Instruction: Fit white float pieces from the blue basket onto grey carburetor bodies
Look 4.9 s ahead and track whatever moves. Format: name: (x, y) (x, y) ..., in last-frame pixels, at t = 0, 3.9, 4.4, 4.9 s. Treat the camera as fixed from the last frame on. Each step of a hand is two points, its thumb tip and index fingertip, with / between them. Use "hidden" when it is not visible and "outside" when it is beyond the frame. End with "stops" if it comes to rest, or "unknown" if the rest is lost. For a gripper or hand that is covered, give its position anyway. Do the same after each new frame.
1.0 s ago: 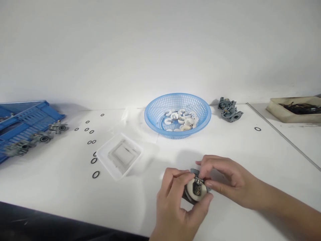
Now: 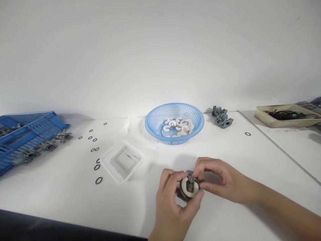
grey carburetor body with white float: (189, 186) (193, 184) (193, 188) (196, 186)
left hand: (196, 191)/(188, 177) (195, 192)/(185, 168) unknown
right hand: (199, 186)/(194, 180) outside/(305, 226) (193, 220)/(199, 161) (194, 206)/(199, 184)

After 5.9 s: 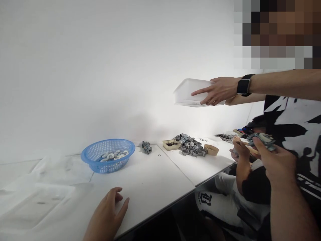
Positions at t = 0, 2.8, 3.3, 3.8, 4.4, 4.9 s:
grey carburetor body with white float: (263, 141) hidden hidden (210, 155) stops
left hand: (126, 197)/(121, 192) (127, 200)/(124, 201) stops

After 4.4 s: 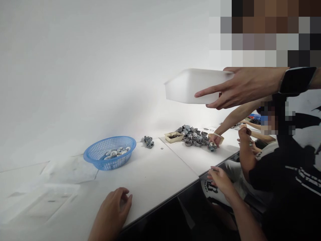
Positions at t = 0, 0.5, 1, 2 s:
right hand: (207, 167)/(209, 168) (213, 173)/(214, 175) (223, 172)/(225, 175) (218, 172)/(220, 178)

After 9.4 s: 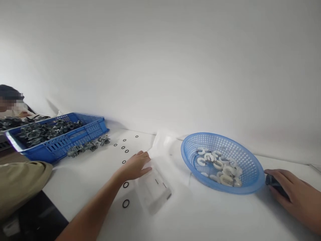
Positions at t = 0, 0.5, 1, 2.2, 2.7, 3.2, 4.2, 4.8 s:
grey carburetor body: hidden (297, 203) (297, 203) (297, 203) (297, 203) (297, 203) outside outside
clear plastic tray: (152, 188) (167, 171) (170, 177) (167, 172) (165, 173) (159, 176) stops
left hand: (153, 168)/(150, 166) (156, 152)/(156, 151) (157, 155)/(160, 155) (155, 155)/(153, 168) (154, 155)/(154, 163) (141, 158)/(130, 153) outside/(258, 210) outside/(255, 223)

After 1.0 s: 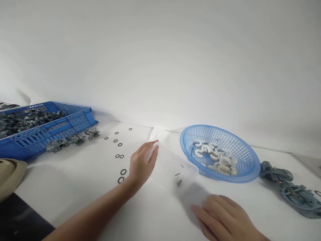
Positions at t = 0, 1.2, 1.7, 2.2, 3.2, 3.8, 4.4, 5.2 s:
grey carburetor body: (301, 199) (301, 199) (301, 199) (301, 199) (282, 225) (263, 231) (252, 222) (266, 235)
clear plastic tray: (171, 170) (167, 165) (164, 167) (157, 169) stops
left hand: (156, 148)/(159, 148) (153, 148)/(152, 161) (151, 148)/(151, 156) (139, 151)/(126, 146) (248, 232)/(254, 196) outside/(252, 208) (238, 216)/(253, 205) outside/(261, 220)

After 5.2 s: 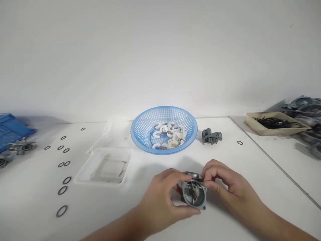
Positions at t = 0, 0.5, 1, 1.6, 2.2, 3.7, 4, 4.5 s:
small metal pin: hidden hidden hidden hidden (195, 181) (196, 190) (197, 189) (196, 181)
left hand: (199, 218)/(193, 180) (201, 217)/(191, 184) (201, 219)/(191, 182) (199, 218)/(190, 183) (191, 204)/(189, 184) (194, 220)/(191, 189) (194, 210)/(192, 188) (195, 213)/(190, 183)
right hand: (203, 177)/(208, 187) (199, 176)/(205, 187) (199, 178)/(205, 190) (199, 176)/(206, 189) (199, 179)/(206, 190) (200, 187)/(205, 196) (201, 189)/(204, 194) (203, 183)/(204, 190)

